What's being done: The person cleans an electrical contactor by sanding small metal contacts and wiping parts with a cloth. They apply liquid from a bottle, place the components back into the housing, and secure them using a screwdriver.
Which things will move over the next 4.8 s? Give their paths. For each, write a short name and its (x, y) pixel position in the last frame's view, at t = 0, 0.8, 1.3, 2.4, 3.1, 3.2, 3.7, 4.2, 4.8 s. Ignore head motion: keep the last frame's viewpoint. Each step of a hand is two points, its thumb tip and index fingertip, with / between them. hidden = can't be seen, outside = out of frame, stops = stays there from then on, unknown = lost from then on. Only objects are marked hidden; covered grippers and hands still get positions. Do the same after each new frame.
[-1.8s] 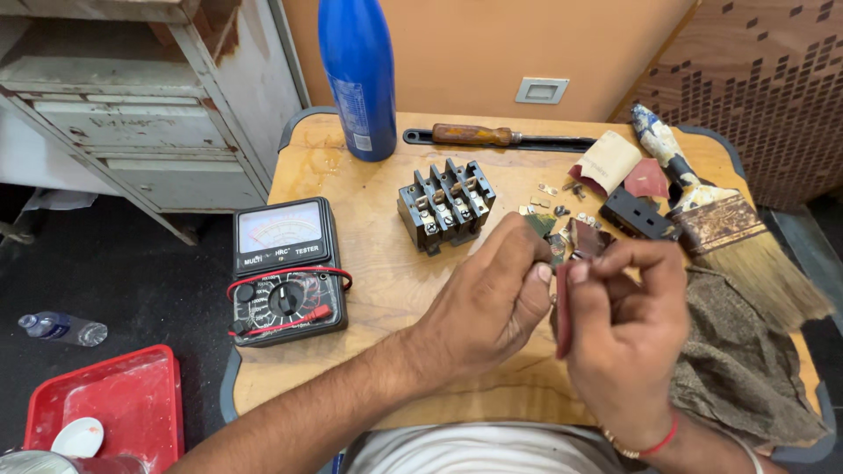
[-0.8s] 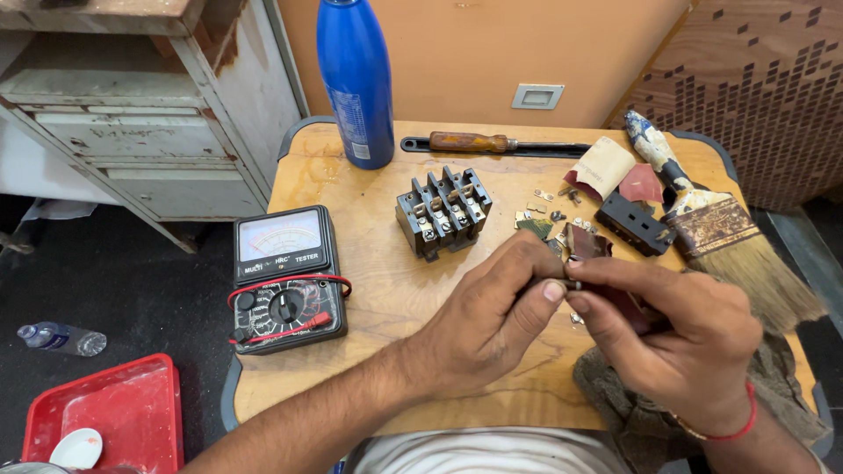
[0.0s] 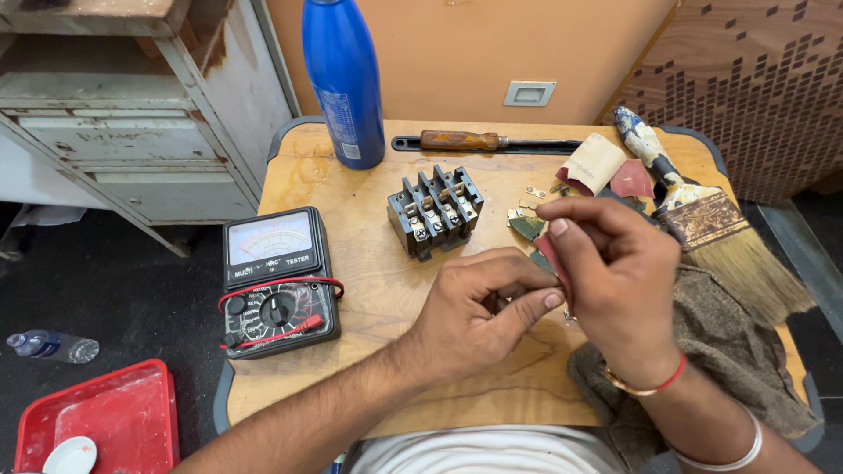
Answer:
folded red sandpaper piece: (552, 258) (591, 292) (588, 300) (551, 253) (572, 280) (558, 277) (575, 264) (565, 266) (596, 235)
left hand: (558, 300)/(552, 300) (546, 282)/(551, 281) (547, 292)/(547, 286) (535, 294)/(540, 291) (546, 280)/(539, 283) (557, 291)/(547, 295) (553, 290)/(545, 293) (533, 293)/(547, 291) (558, 305)/(549, 303)
right hand: (561, 228)/(551, 216) (618, 248)/(635, 232) (616, 255)/(640, 243) (568, 220)/(593, 212) (595, 233)/(622, 235) (577, 243)/(605, 241) (599, 222)/(630, 225) (586, 229)/(615, 234) (604, 194)/(624, 193)

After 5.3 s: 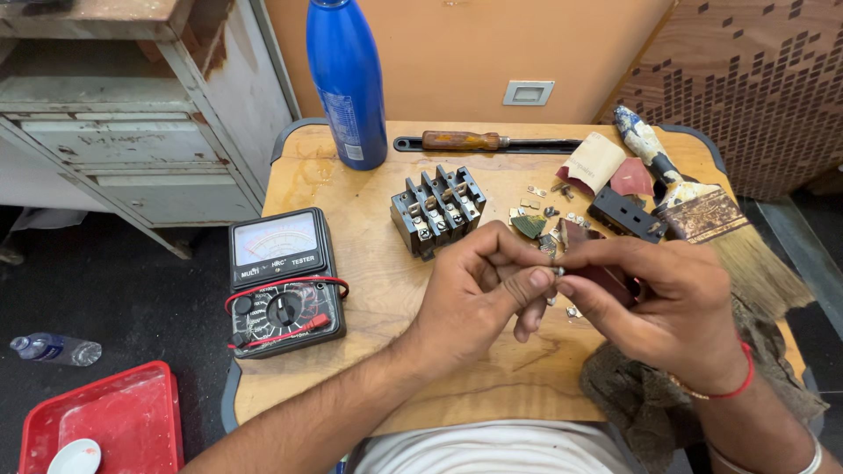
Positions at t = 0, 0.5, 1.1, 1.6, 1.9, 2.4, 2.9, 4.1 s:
small metal terminal screw: (557, 273) (562, 267) (546, 269) (573, 312) (552, 270) (566, 276) (567, 278) (551, 262)
folded red sandpaper piece: (606, 278) (621, 276) (556, 278) (596, 222) (585, 277) (592, 262) (592, 272) (634, 272)
left hand: (541, 271)/(538, 268) (545, 274)/(553, 280) (538, 275)/(545, 266) (559, 318)/(573, 304) (540, 279)/(544, 274) (545, 289)/(553, 276) (549, 287)/(560, 278) (534, 270)/(545, 261)
right hand: (566, 280)/(572, 257) (581, 274)/(574, 250) (573, 232)/(571, 222) (612, 167)/(626, 160) (606, 241)/(631, 224) (602, 220)/(618, 211) (606, 229)/(627, 222) (650, 346)/(652, 303)

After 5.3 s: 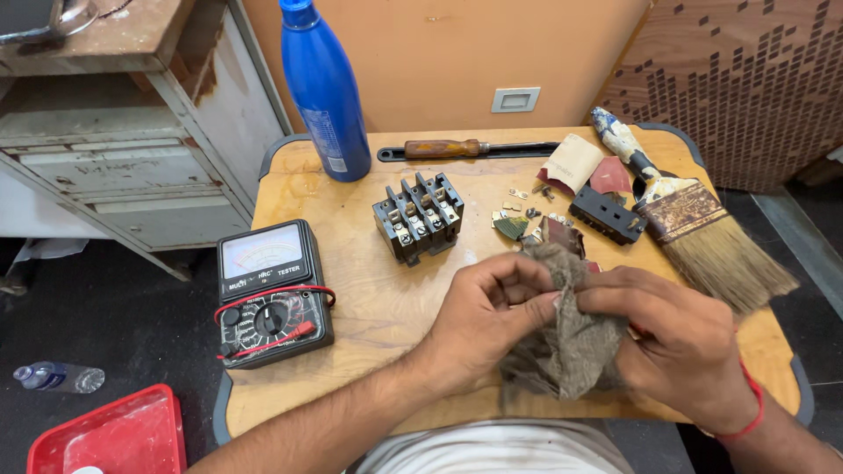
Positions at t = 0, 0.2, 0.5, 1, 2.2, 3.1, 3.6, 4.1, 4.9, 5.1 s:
small metal terminal screw: hidden hidden hidden (505, 240) (535, 257) (522, 267) (521, 271) (523, 278) (525, 272) (532, 274)
olive-brown cloth: (569, 329) (570, 331) (581, 361) (766, 261) (713, 321) stops
left hand: (556, 298)/(557, 280) (557, 315)/(563, 291) (555, 313)/(563, 309) (493, 243)/(500, 240) (506, 261)/(516, 249) (517, 281)/(519, 259) (517, 283)/(520, 262) (519, 285)/(526, 269) (520, 283)/(525, 245) (517, 284)/(524, 249)
right hand: (624, 318)/(595, 294) (615, 319)/(594, 298) (647, 327)/(631, 292) (773, 285)/(728, 228) (562, 257)/(545, 248) (540, 275)/(529, 260) (536, 280)/(535, 262) (538, 284)/(548, 265) (541, 278)/(531, 262) (549, 277)/(537, 266)

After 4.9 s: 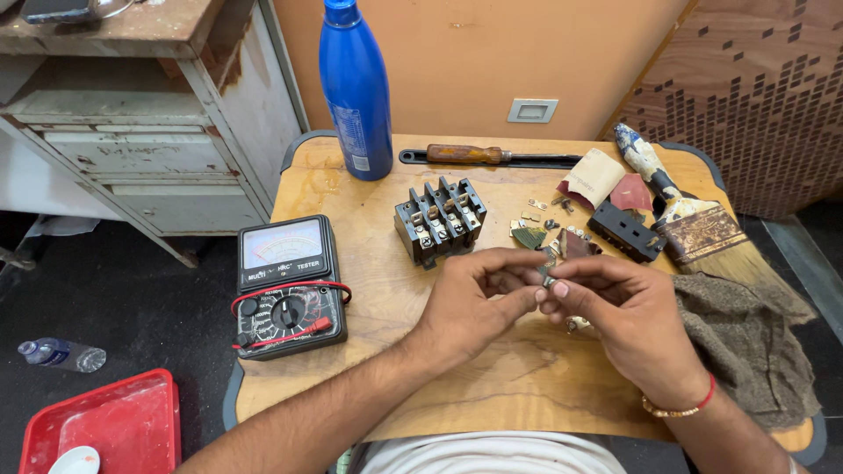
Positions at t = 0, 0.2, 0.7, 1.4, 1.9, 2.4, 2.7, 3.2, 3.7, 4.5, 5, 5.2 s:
small metal terminal screw: (548, 282) (555, 284) (539, 269) (544, 260) (533, 247) (539, 253) (542, 255) (540, 257) (541, 258) (541, 259) stops
blue flip-top bottle: (356, 96) (356, 96) (356, 96) (356, 89) (618, 129) (627, 225) (640, 217) (637, 212) (640, 210) (637, 207) (658, 114) (592, 58)
left hand: (544, 293)/(550, 255) (541, 294)/(549, 259) (542, 278)/(543, 265) (537, 263)/(527, 251) (529, 263)/(521, 237) (531, 266)/(530, 247) (534, 270)/(527, 249) (533, 268)/(527, 249) (534, 271)/(528, 252) (533, 271)/(528, 250) (535, 277)/(529, 251) (537, 279)/(528, 251)
right hand: (563, 289)/(552, 273) (572, 289)/(559, 277) (550, 270)/(545, 266) (353, 121)/(360, 19) (586, 189)/(606, 70) (615, 263)/(584, 196) (621, 259)/(577, 200) (613, 268)/(555, 199) (622, 269)/(553, 202) (629, 256)/(566, 200) (622, 177)/(663, 42) (551, 86)/outside

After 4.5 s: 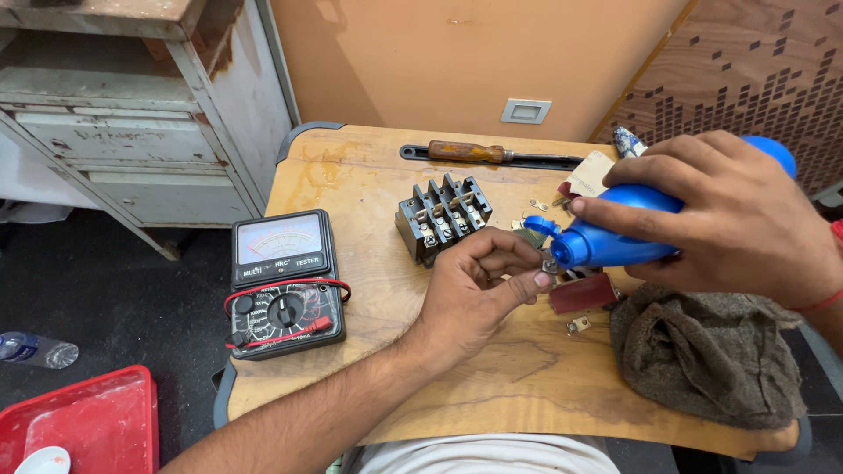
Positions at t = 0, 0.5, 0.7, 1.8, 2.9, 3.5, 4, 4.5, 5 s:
small metal terminal screw: (549, 267) (552, 272) (553, 274) (534, 269) (551, 267) (562, 269) (560, 277) (572, 293) (586, 312)
olive-brown cloth: (705, 353) (705, 353) (705, 353) (705, 353) (705, 353) (705, 353) (707, 349) (550, 293) (645, 274)
blue flip-top bottle: (648, 219) (682, 129) (620, 68) (352, 106) stops
left hand: (542, 279)/(537, 258) (544, 285)/(538, 259) (546, 288)/(537, 259) (550, 280)/(518, 251) (541, 281)/(531, 244) (550, 284)/(555, 270) (555, 295)/(550, 276) (533, 296)/(543, 304) (576, 315)/(585, 308)
right hand: (635, 267)/(579, 209) (639, 189)/(691, 56) (576, 95)/outside (467, 128)/(468, 82) (562, 299)/(556, 260) (637, 320)/(621, 273) (729, 317)/(706, 302) (550, 233)/(537, 228) (645, 172)/(611, 164)

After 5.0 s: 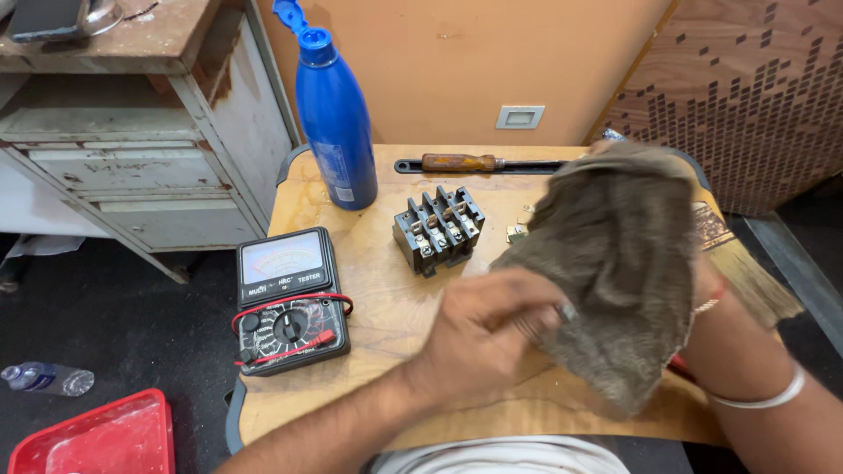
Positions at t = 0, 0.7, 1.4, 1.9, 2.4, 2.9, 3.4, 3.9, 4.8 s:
small metal terminal screw: (566, 311) (544, 276) (526, 249) (542, 266) (551, 277) (579, 299) (613, 326) (571, 304) (507, 271)
olive-brown cloth: (619, 270) (548, 302) (719, 289) (675, 351) (655, 338) (591, 325) (618, 295) (565, 296) (654, 372)
left hand: (557, 314)/(566, 306) (522, 305)/(527, 300) (516, 264)/(520, 244) (533, 283)/(532, 263) (542, 292)/(540, 272) (581, 314)/(586, 300) (589, 332)/(591, 317) (547, 290)/(550, 286) (495, 280)/(500, 268)
right hand: (618, 172)/(586, 166) (549, 230)/(531, 231) (676, 231)/(683, 226) (618, 288)/(619, 258) (639, 363)/(632, 307) (613, 278)/(615, 255) (612, 201)/(611, 195) (577, 292)/(565, 266) (637, 352)/(617, 311)

